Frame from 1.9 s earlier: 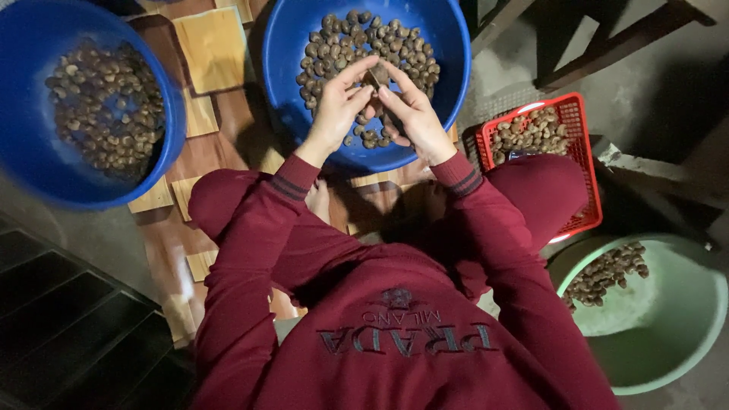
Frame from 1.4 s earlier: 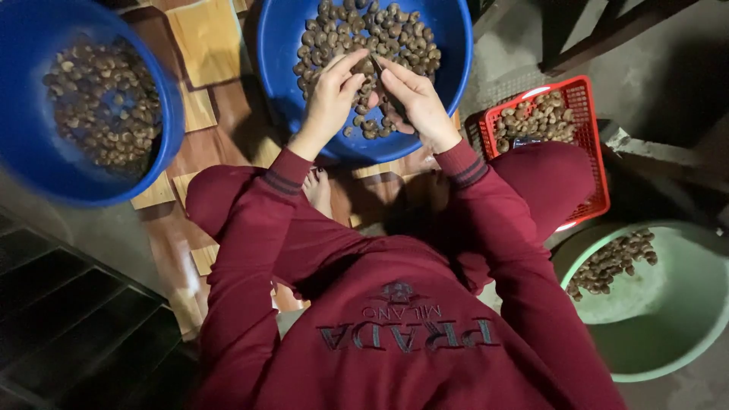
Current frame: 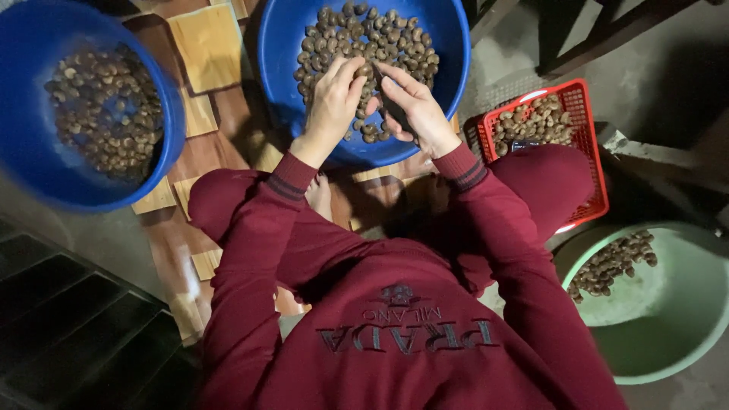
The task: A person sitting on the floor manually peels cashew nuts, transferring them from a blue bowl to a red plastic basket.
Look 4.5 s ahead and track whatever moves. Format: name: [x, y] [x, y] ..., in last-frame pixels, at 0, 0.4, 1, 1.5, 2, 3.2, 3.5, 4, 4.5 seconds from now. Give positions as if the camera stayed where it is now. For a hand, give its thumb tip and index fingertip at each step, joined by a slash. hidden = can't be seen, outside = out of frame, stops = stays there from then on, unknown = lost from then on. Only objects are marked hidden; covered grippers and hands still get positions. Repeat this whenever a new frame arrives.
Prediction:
brown cashew nut: [367, 71] [367, 70] [366, 60] [359, 52] [366, 60] [367, 67] [369, 68] [366, 69] [360, 62]
left hand: [360, 80]/[364, 59] [361, 78]/[360, 57] [355, 69]/[358, 57] [348, 62]/[356, 41] [358, 67]/[368, 46] [364, 83]/[368, 57] [365, 83]/[368, 58] [362, 83]/[367, 51] [352, 70]/[350, 41]
right hand: [388, 81]/[374, 63] [392, 77]/[375, 59] [394, 74]/[377, 51] [388, 78]/[379, 46] [386, 84]/[378, 53] stops

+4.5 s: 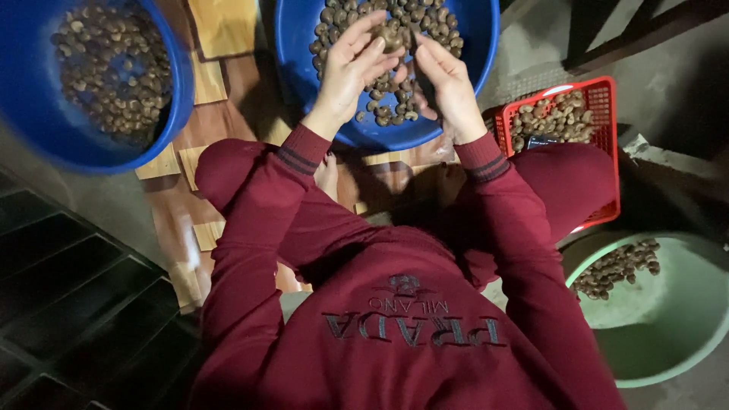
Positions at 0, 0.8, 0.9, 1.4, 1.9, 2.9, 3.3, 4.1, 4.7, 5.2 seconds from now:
small dark knife: [419, 74] [419, 75] [413, 80] [415, 75] [414, 78] [640, 157] [578, 151] [437, 138] [411, 122] [410, 116]
brown cashew nut: hidden hidden hidden hidden hidden hidden hidden [416, 114] [398, 103] [390, 95]
left hand: [380, 45]/[380, 13] [377, 35]/[392, 34] [379, 34]/[394, 33] [374, 34]/[391, 29] [385, 46]/[388, 22] [366, 127]/[364, 125] [380, 114]/[376, 110] [406, 116]/[409, 104] [395, 109]/[392, 101] [375, 95]/[384, 87]
right hand: [421, 52]/[408, 30] [416, 57]/[406, 29] [411, 62]/[406, 28] [418, 57]/[405, 27] [418, 57]/[410, 25] [619, 159]/[626, 153] [691, 117]/[708, 87] [438, 124]/[428, 108] [414, 106]/[405, 90] [410, 105]/[397, 86]

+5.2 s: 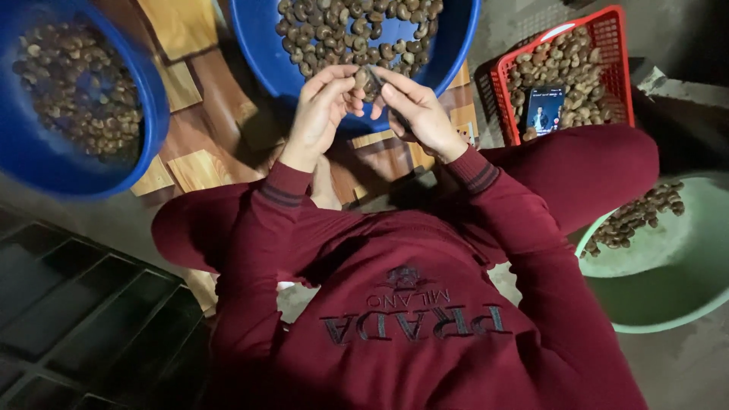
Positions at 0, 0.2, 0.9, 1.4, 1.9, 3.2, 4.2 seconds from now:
small dark knife: [390, 100] [389, 98] [392, 106] [384, 110] [387, 100] [388, 102] [418, 70]
right hand: [388, 89]/[371, 67] [389, 88]/[371, 69] [389, 87]/[372, 63] [381, 92]/[371, 63] [387, 87]/[370, 67] [386, 90]/[370, 64] [408, 70]/[395, 48]

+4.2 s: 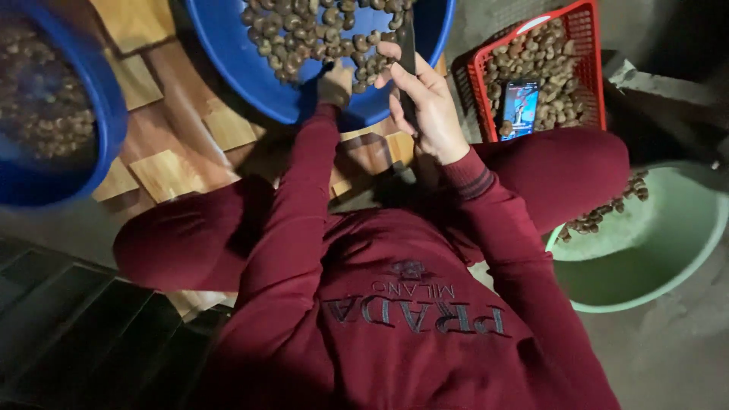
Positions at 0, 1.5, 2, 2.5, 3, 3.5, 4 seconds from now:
small dark knife: [408, 68] [354, 99] [359, 103] [363, 102] [365, 104] [370, 104] [369, 110]
left hand: [348, 70]/[347, 69] [326, 92]/[322, 70] [319, 100]/[333, 96] [311, 89]/[330, 92] [314, 86]/[323, 84] [324, 85]/[317, 57] [327, 86]/[320, 61]
right hand: [398, 68]/[383, 44] [351, 91]/[338, 70] [360, 92]/[338, 72] [364, 82]/[341, 73] [360, 86]/[343, 55] [364, 83]/[342, 57] [363, 89]/[344, 66]

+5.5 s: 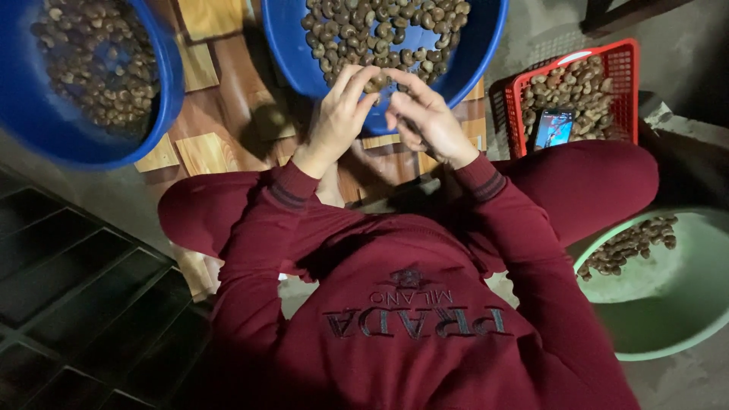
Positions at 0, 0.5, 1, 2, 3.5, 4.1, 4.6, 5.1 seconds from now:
small dark knife: [408, 121] [404, 116] [408, 119] [410, 113] [415, 103] stops
brown cashew nut: [375, 83] [374, 83] [376, 85] [374, 81] [383, 75] [381, 69] stops
left hand: [374, 96]/[378, 69] [369, 96]/[373, 69] [372, 96]/[376, 71] [377, 97]/[378, 68] [371, 83]/[371, 64] [376, 83]/[376, 78] [375, 80]/[376, 46] [376, 84]/[379, 53]
right hand: [399, 95]/[385, 69] [389, 102]/[380, 69] [396, 99]/[383, 75] [404, 90]/[390, 66] [412, 79]/[393, 54] stops

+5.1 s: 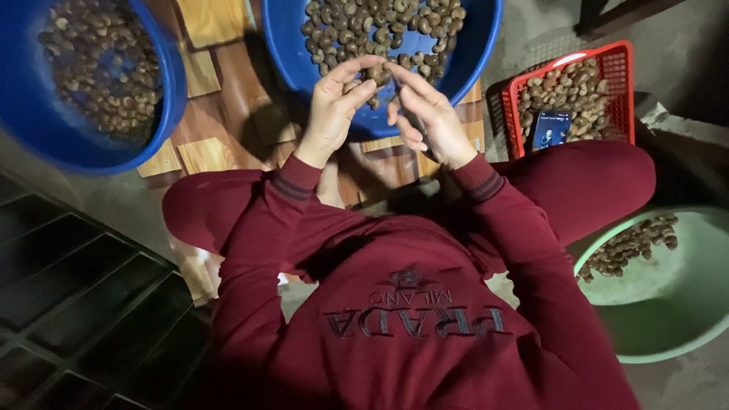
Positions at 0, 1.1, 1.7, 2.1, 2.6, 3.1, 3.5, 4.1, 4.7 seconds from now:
brown cashew nut: [377, 75] [350, 91] [361, 95] [365, 102] stops
brown cashew nut: hidden [353, 65] [372, 71] [376, 74] [378, 74] stops
left hand: [372, 89]/[375, 59] [338, 62]/[354, 56] [354, 67]/[370, 53] [361, 72]/[375, 59] stops

